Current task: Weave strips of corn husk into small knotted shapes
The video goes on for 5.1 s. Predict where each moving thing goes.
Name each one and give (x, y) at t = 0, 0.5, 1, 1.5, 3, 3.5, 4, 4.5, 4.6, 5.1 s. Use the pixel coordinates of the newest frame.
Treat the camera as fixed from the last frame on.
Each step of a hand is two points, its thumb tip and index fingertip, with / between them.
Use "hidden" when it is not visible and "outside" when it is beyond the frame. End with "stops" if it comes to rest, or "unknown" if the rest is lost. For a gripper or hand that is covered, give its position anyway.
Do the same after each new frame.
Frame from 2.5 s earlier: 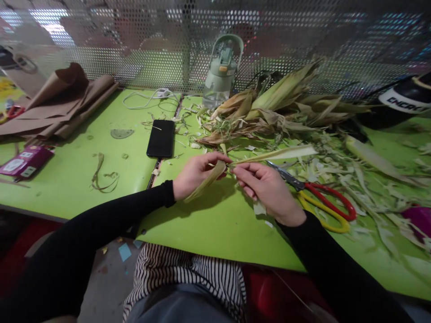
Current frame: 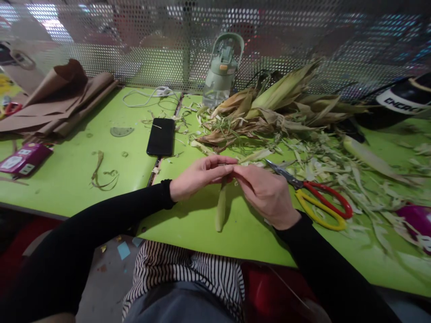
knotted corn husk strips: (229, 173) (227, 168) (218, 161) (227, 168) (224, 173) (230, 176) (232, 176) (232, 183) (232, 184) (232, 189)
left hand: (233, 168)/(236, 163) (226, 164)/(236, 162) (220, 159)/(223, 153) (228, 167)/(232, 164) (235, 181)/(230, 176) (233, 191)/(238, 174) (232, 179)/(225, 158) (231, 184)/(233, 174) (233, 187)/(233, 176) (233, 189)/(232, 180)
right hand: (237, 175)/(226, 171) (232, 171)/(231, 171) (224, 180)/(218, 177) (230, 173)/(226, 170) (229, 179)/(220, 173) (226, 181)/(224, 170) (227, 169)/(235, 169) (244, 166)/(237, 161) (247, 170)/(232, 168) (247, 180)/(232, 184)

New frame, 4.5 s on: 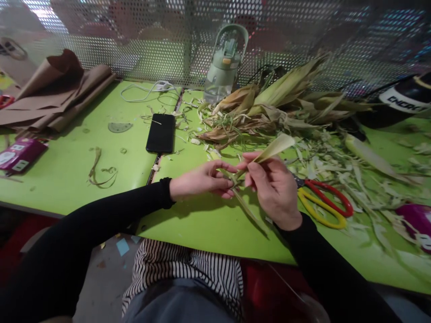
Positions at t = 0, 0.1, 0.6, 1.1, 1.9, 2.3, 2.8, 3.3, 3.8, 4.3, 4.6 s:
left hand: (234, 182)/(236, 172) (236, 185)/(236, 174) (235, 188)/(235, 178) (236, 191)/(236, 183) (226, 171)/(236, 164) (234, 174)/(236, 165) (235, 179)/(237, 170) (233, 180)/(232, 169) (229, 186)/(233, 176) (237, 181)/(227, 172) (234, 173)/(231, 170)
right hand: (249, 164)/(241, 159) (252, 168)/(235, 166) (252, 178)/(236, 182) (248, 175)/(241, 156) (240, 176)/(241, 179) (243, 172)/(243, 176) (240, 173)/(239, 176) (237, 176)/(236, 179) (240, 179)/(243, 180) (243, 178)/(251, 180) (243, 177)/(255, 180)

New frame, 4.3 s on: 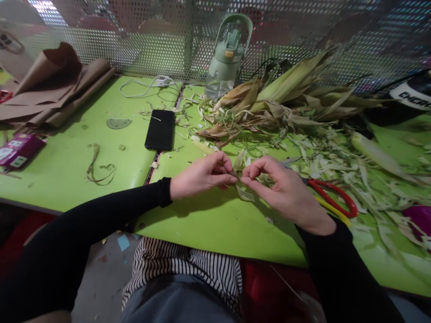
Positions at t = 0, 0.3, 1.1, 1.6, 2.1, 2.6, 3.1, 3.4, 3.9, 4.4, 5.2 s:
knotted corn husk strips: (238, 177) (238, 175) (235, 172) (235, 175) (237, 178) (238, 173) (238, 171) (240, 168) (231, 156) (235, 158) (232, 154)
left hand: (238, 179)/(227, 170) (235, 171)/(232, 168) (231, 166)/(226, 162) (229, 178)/(229, 171) (233, 181)/(232, 176) (239, 180)/(234, 173) (239, 174)/(230, 166) (239, 174)/(228, 167) (232, 153)/(223, 157) (241, 166)/(228, 157) (237, 154)/(232, 143)
right hand: (244, 176)/(252, 179) (244, 176)/(257, 178) (241, 174)/(258, 178) (242, 175)/(251, 182) (242, 180)/(248, 186) (241, 174)/(247, 175) (243, 170)/(243, 171) (244, 168)/(246, 170) (231, 175)/(232, 176) (223, 175)/(226, 181) (229, 179)/(230, 182)

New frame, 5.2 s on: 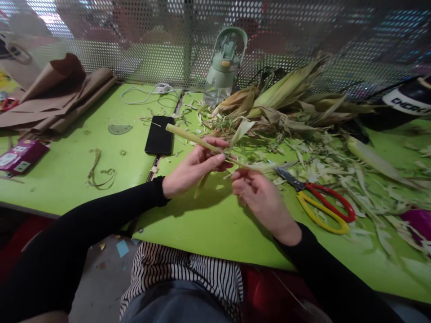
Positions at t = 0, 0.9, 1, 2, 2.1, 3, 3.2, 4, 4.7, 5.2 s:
knotted corn husk strips: (228, 158) (226, 159) (225, 158) (241, 182) (238, 183) (234, 200) (232, 172) (226, 164) (223, 166) (228, 165)
left hand: (232, 158)/(227, 148) (233, 167)/(225, 155) (231, 167)/(225, 154) (249, 189)/(237, 179) (248, 185)/(235, 181) (249, 204)/(252, 213) (235, 167)/(245, 173) (228, 158)/(227, 162) (226, 158)/(223, 162) (232, 173)/(227, 160)
right hand: (225, 182)/(227, 186) (267, 172)/(273, 185) (272, 157)/(273, 160) (255, 157)/(252, 168) (258, 156)/(258, 158) (215, 163)/(220, 169) (241, 148)/(248, 161) (227, 167)/(231, 166) (217, 178)/(227, 187) (232, 157)/(236, 164)

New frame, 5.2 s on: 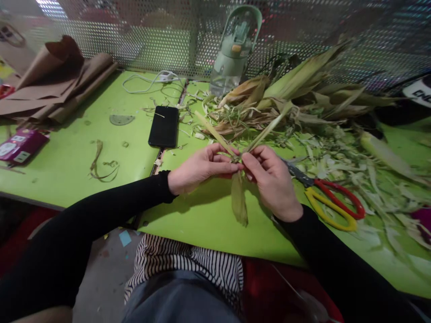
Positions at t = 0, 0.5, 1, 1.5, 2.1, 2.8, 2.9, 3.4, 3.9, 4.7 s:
knotted corn husk strips: (238, 160) (240, 167) (243, 180) (244, 182) (233, 162) (235, 159) (236, 161) (236, 163) (234, 164) (240, 173)
left hand: (243, 168)/(237, 154) (243, 174)/(235, 163) (241, 187)/(240, 180) (258, 192)/(237, 182) (234, 157)/(228, 159) (231, 159)/(227, 155) (234, 159)/(225, 162) (234, 160)/(228, 166) (233, 160)/(229, 167) (241, 168)/(236, 174)
right hand: (243, 151)/(246, 159) (251, 147)/(241, 160) (237, 158)/(241, 160) (260, 145)/(245, 159) (227, 168)/(230, 163) (232, 165)/(232, 156) (231, 164)/(231, 157) (236, 164)/(237, 155) (238, 174)/(237, 169) (239, 181)/(230, 183)

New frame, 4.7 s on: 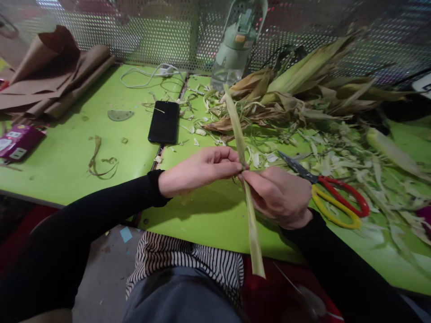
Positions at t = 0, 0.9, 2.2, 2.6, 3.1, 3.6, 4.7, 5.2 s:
knotted corn husk strips: (244, 170) (248, 172) (239, 173) (241, 175) (231, 164) (237, 169) (238, 166) (245, 168)
left hand: (245, 165)/(240, 171) (247, 172)/(231, 178) (241, 181)/(241, 190) (244, 183)/(246, 193) (233, 175)/(237, 169) (233, 167)/(235, 166) (233, 169)/(231, 172) (238, 166)/(224, 165)
right hand: (242, 178)/(232, 180) (249, 180)/(244, 181) (240, 166)/(238, 167) (242, 163)/(242, 169) (237, 171)/(240, 173) (239, 169)/(238, 176) (242, 168)/(247, 183) (255, 155)/(253, 163)

